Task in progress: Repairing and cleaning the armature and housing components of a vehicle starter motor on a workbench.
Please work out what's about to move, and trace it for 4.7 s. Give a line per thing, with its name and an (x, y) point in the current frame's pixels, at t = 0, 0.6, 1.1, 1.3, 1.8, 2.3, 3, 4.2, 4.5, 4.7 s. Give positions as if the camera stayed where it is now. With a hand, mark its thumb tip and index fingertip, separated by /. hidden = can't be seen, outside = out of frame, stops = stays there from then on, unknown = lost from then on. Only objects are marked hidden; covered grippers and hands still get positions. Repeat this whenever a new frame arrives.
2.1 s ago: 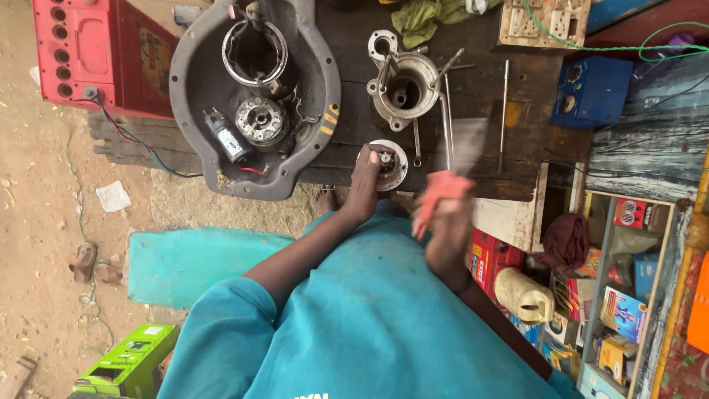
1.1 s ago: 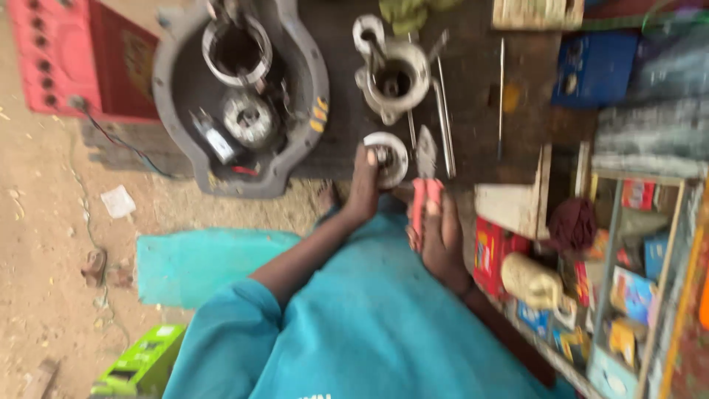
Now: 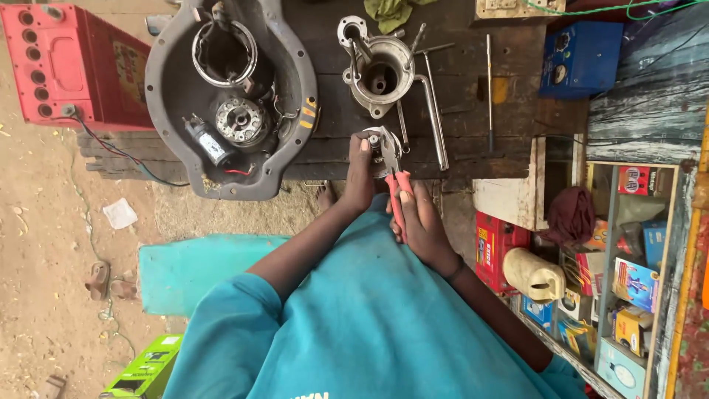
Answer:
red-handled pliers: (395, 180) (404, 177) (408, 174) (405, 173) (406, 177) (437, 159) (404, 174) (402, 181) (415, 176) (451, 174)
left hand: (362, 142)/(378, 139) (378, 152)/(382, 137) (377, 152)/(385, 141) (376, 151)/(386, 142) (369, 150)/(387, 141) (366, 146)/(383, 139) (367, 147)/(387, 139) (366, 152)/(392, 155) (366, 148)/(391, 163) (365, 143)/(391, 164)
right hand: (406, 192)/(394, 185) (412, 192)/(402, 195) (418, 189)/(408, 193) (417, 188)/(406, 192) (427, 194)/(418, 192) (431, 180)/(412, 171) (416, 191)/(403, 180) (413, 196)/(400, 189) (425, 191)/(409, 190) (449, 195)/(431, 182)

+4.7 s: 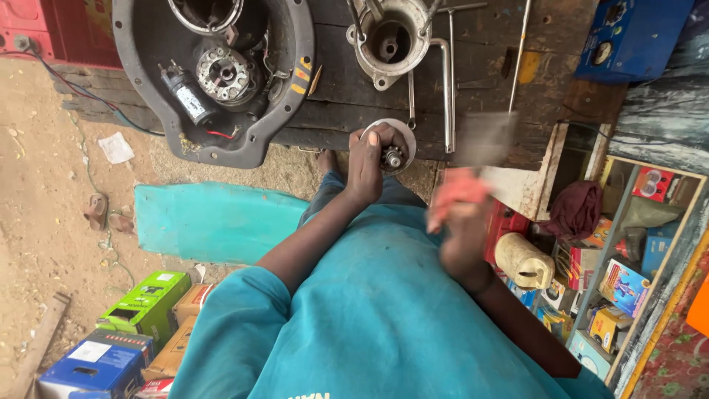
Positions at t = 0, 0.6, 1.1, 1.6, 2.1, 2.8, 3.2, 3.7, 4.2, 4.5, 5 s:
red-handled pliers: (468, 177) (419, 191) (434, 176) (455, 177) (425, 167) (435, 188) (445, 169) (427, 103) (421, 107) (435, 134) (431, 160)
pinion gear shaft with round metal flange: (391, 150) (388, 162) (388, 160) (399, 135) (400, 138) (383, 136) (384, 138) (383, 139) (384, 143) stops
left hand: (374, 135)/(400, 156) (373, 144)/(396, 173) (372, 141)/(397, 170) (408, 152)/(410, 127) (407, 164)/(407, 129) (385, 154)/(383, 118) (393, 147)/(389, 124) (375, 135)/(389, 122) (375, 138)/(391, 127) (393, 159)/(393, 136) (394, 155)/(393, 133)
right hand: (463, 202)/(444, 184) (428, 206)/(415, 194) (441, 197)/(427, 189) (465, 197)/(457, 187) (439, 191)/(438, 171) (440, 205)/(439, 185) (446, 193)/(449, 191) (398, 145)/(421, 128) (392, 144)/(417, 133) (429, 162)/(438, 154) (440, 190)/(443, 174)

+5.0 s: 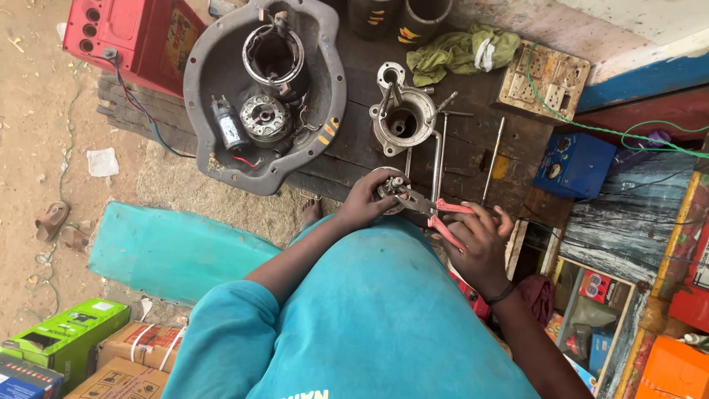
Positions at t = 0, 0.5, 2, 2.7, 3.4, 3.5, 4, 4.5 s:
red-handled pliers: (432, 211) (433, 202) (421, 179) (423, 174) (429, 192) (418, 185) (399, 180) (398, 176)
pinion gear shaft with round metal flange: (391, 190) (391, 192) (391, 169) (391, 161) (397, 178) (395, 170) (376, 166) (377, 163)
left hand: (401, 200)/(404, 181) (403, 204)/(404, 181) (409, 179)/(397, 156) (413, 176)/(402, 153) (416, 184)/(405, 161) (414, 180)/(403, 156) (399, 173)/(383, 155) (405, 165)/(382, 149)
right hand: (435, 238)/(440, 224) (442, 223)/(448, 216) (438, 201)/(438, 175) (443, 202)/(445, 169) (428, 202)/(440, 186) (417, 197)/(429, 184) (405, 198)/(413, 178) (405, 196)/(412, 175)

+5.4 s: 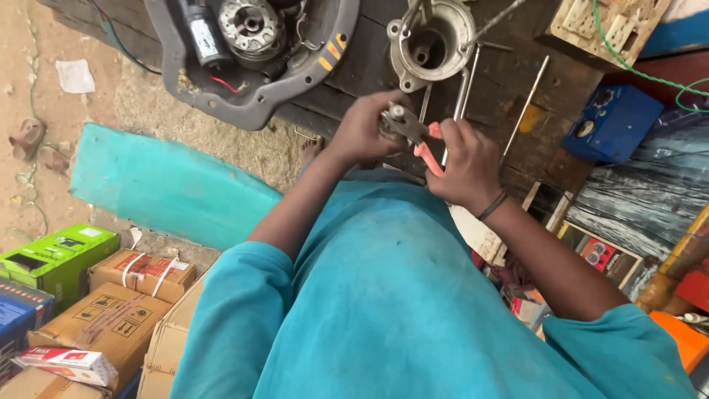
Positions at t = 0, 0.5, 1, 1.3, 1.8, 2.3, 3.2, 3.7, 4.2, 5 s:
left hand: (411, 135)/(406, 109) (411, 123)/(401, 100) (421, 133)/(415, 107) (414, 125)/(405, 101) (416, 147)/(415, 111) (410, 138)/(412, 103) (409, 132)/(405, 109) (409, 135)/(405, 108) (406, 121)/(397, 99) (415, 106)/(395, 97)
right hand: (428, 151)/(437, 129) (423, 149)/(436, 133) (431, 151)/(439, 130) (432, 153)/(439, 132) (433, 155)/(440, 135) (433, 154)/(440, 135) (440, 146)/(451, 121) (424, 148)/(433, 130) (421, 147)/(427, 129) (411, 151)/(424, 136)

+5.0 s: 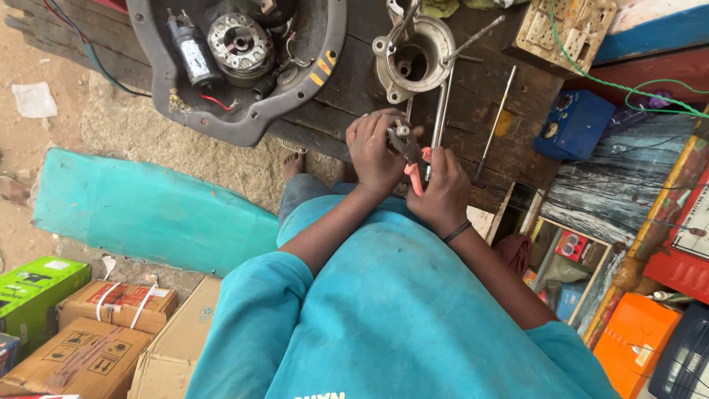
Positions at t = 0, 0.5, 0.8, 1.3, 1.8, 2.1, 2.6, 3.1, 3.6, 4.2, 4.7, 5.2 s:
pinion gear shaft with round metal flange: (400, 133) (393, 132) (391, 134) (381, 138) (381, 133) (381, 131) (377, 140) (379, 134) (381, 139) (388, 138) (379, 128) (386, 127)
left hand: (416, 127)/(398, 120) (400, 155)/(394, 121) (405, 155)/(396, 124) (401, 142)/(385, 126) (398, 141)/(382, 125) (397, 138)/(381, 119) (396, 160)/(400, 140) (406, 134)/(395, 130) (408, 152)/(396, 139) (403, 136)/(389, 124) (396, 129)/(385, 130) (365, 135)/(365, 126)
right hand: (413, 169)/(425, 154) (424, 174)/(433, 142) (434, 173)/(436, 135) (428, 167)/(435, 141) (407, 158)/(419, 143) (411, 158)/(420, 142) (412, 162)/(420, 143) (410, 162)/(419, 145) (407, 160)/(420, 144) (404, 164)/(422, 144) stops

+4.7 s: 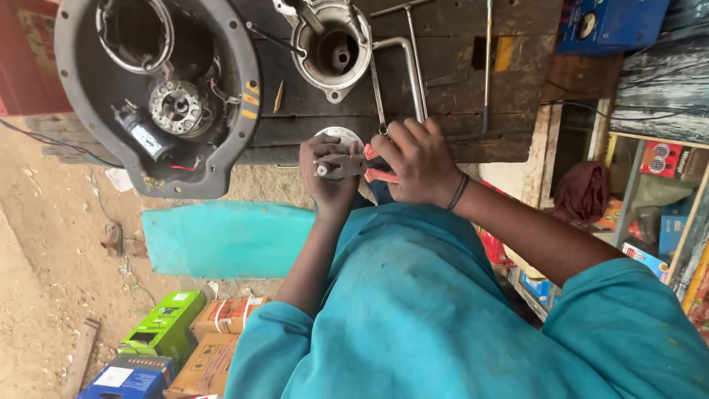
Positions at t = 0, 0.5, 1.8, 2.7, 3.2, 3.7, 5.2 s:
red-handled pliers: (361, 165) (362, 166) (370, 164) (374, 152) (373, 148) (381, 157) (384, 153)
pinion gear shaft with round metal flange: (335, 152) (339, 150) (345, 150) (342, 141) (343, 135) (349, 143) (352, 134)
left hand: (355, 145)/(340, 152) (314, 170)/(320, 154) (329, 162)/(325, 146) (361, 165)/(358, 139) (369, 137)/(356, 128) (377, 150)/(362, 139) (371, 125)/(357, 117)
right hand: (368, 178)/(376, 150) (370, 179)/(381, 150) (375, 179)/(388, 152) (388, 172)/(393, 141) (389, 164)/(392, 137) (391, 168)/(399, 140) (398, 171)/(403, 142)

